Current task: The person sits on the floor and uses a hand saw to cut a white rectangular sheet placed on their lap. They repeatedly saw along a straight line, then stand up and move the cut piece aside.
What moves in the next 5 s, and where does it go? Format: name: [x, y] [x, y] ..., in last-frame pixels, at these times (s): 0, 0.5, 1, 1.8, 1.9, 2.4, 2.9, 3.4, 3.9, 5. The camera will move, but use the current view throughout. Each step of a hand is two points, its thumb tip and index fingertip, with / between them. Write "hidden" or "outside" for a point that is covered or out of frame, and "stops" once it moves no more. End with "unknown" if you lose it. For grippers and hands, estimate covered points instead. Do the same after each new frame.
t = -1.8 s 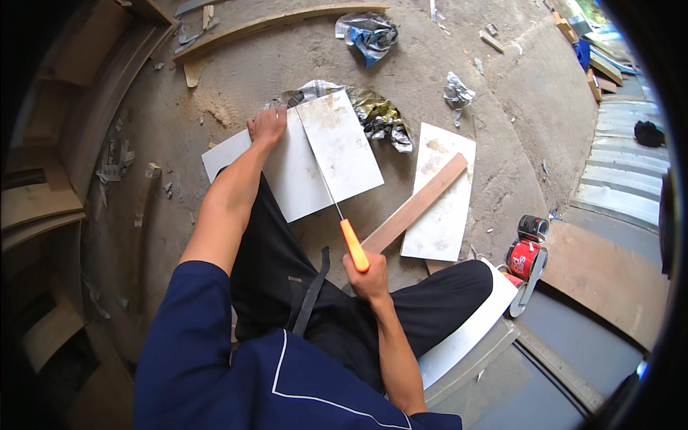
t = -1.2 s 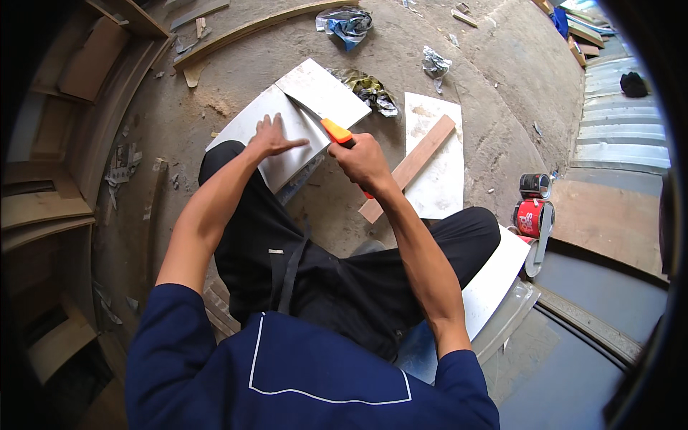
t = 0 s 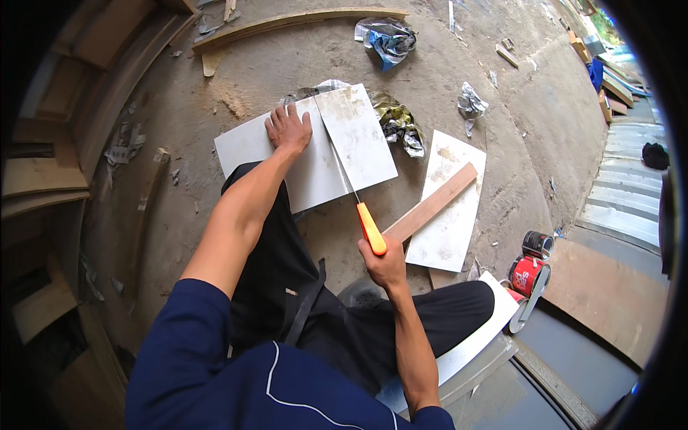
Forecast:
white rectangular board: [307, 148] [312, 160] [312, 162] [313, 162] [312, 162] [314, 160] [314, 156] [318, 160] [320, 157] [314, 146]
hand saw with orange handle: [356, 197] [360, 209] [364, 218] [347, 189] [353, 188] [353, 200] [350, 185] [364, 230] [361, 223] [368, 173]
left hand: [307, 115]/[292, 106] [310, 99]/[299, 113] [310, 101]/[301, 114] [314, 100]/[302, 115] [321, 105]/[305, 117] [320, 102]/[299, 111] [310, 97]/[293, 111] [320, 101]/[303, 113] [318, 101]/[303, 113] [280, 190]/[235, 196]
right hand: [362, 239]/[371, 250] [365, 256]/[372, 265] [372, 266]/[379, 276] [343, 226]/[349, 238] [354, 221]/[359, 235] [352, 244]/[360, 257] [352, 224]/[362, 236] [366, 275]/[371, 282] [361, 269]/[367, 275] [376, 207]/[379, 213]

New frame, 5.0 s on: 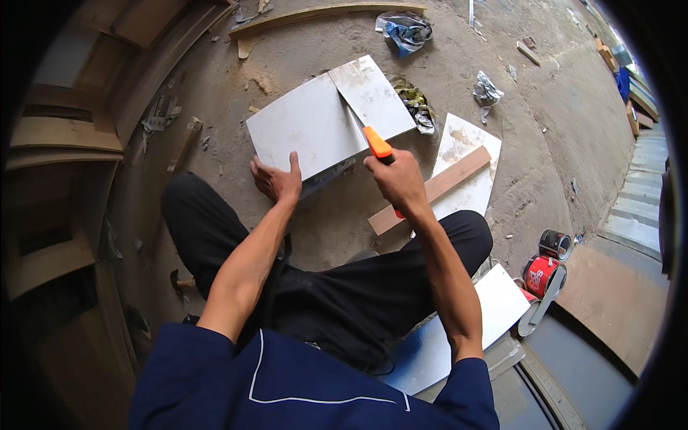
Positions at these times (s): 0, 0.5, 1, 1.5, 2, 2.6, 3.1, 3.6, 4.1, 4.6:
white rectangular board: [328, 118] [327, 127] [323, 139] [311, 140] [328, 130] [270, 128] [170, 129] [129, 143] [162, 168] [124, 117]
hand saw with orange handle: [364, 129] [368, 149] [368, 156] [352, 156] [369, 144] [339, 73] [228, 110] [67, 101] [164, 83] outside
left hand: [294, 156]/[253, 158] [279, 170]/[268, 203] [284, 182]/[283, 201] [270, 182]/[279, 190] [267, 153]/[252, 169] [205, 128]/[205, 147] [110, 150]/[111, 164] [72, 173]/[92, 190] [102, 216]/[127, 241] [83, 196]/[113, 210]
right hand: [370, 160]/[376, 169] [377, 184]/[389, 195] [385, 200]/[395, 208] [371, 194]/[378, 203] [391, 180]/[398, 193] [387, 41]/[428, 61] [318, 119]/[365, 211] unknown

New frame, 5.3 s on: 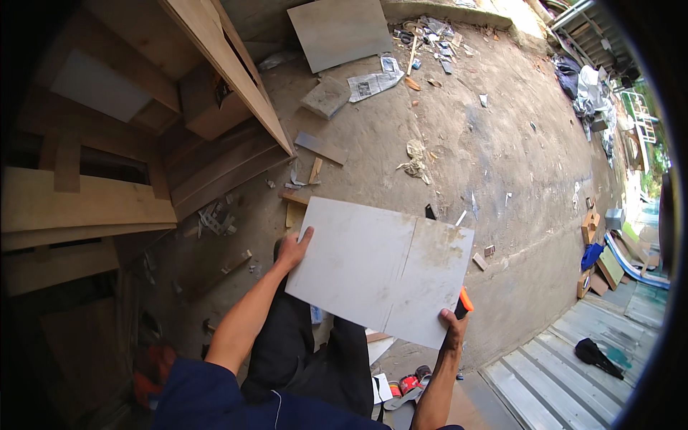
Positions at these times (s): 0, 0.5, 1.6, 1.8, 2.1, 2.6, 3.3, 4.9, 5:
white rectangular board: [382, 269] [435, 126] [381, 77] [378, 76] [367, 69] [338, 52] [345, 148] [214, 369] [213, 372]
hand saw with orange handle: [460, 292] [485, 132] [404, 62] [401, 63] [386, 58] [347, 36] [308, 142] [189, 358] [187, 359]
grey concrete block: [326, 97] [326, 97] [330, 99] [333, 96] [337, 91] [321, 111] [395, 236] [284, 429] outside
left hand: [311, 230]/[306, 239] [340, 125]/[331, 135] [314, 105]/[302, 118] [319, 106]/[306, 119] [333, 102]/[325, 117] [321, 127]/[313, 149] [408, 248]/[415, 247] outside/[313, 424] outside/[308, 426]
right hand: [444, 311]/[453, 288] [466, 143]/[478, 143] [396, 71]/[405, 71] [393, 73]/[399, 70] [383, 72]/[388, 71] [373, 49]/[372, 46] [355, 119]/[328, 123] [211, 360]/[201, 352] [210, 362]/[200, 353]

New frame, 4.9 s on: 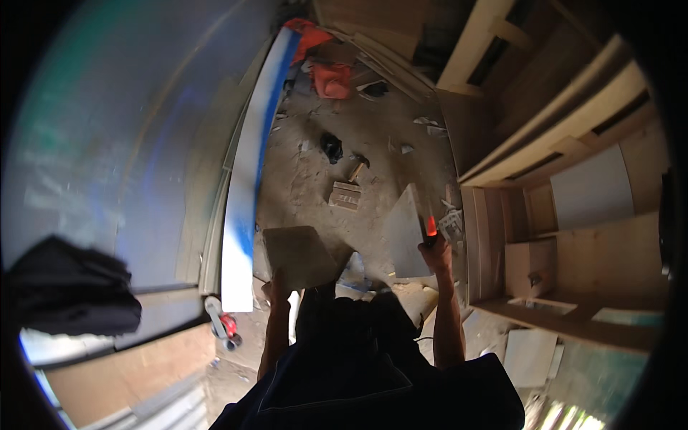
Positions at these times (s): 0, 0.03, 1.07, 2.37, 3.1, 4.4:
white rectangular board: [406, 234] [405, 232] [425, 247] [350, 294] [354, 311] [368, 322]
hand saw with orange handle: [430, 219] [431, 218] [439, 263] [335, 322] [324, 331] [342, 345]
grey concrete block: [300, 257] [297, 250] [379, 179] [368, 222] [387, 255] [384, 255]
left hand: [278, 271]/[283, 279] [276, 263]/[280, 271] [370, 161]/[367, 164] [364, 212]/[362, 198] [382, 239]/[382, 233] [353, 293]/[372, 286]
right hand: [423, 246]/[432, 238] [423, 245]/[433, 238] [417, 257]/[427, 264] [331, 304]/[332, 316] [330, 324]/[333, 330] [349, 338]/[350, 340]

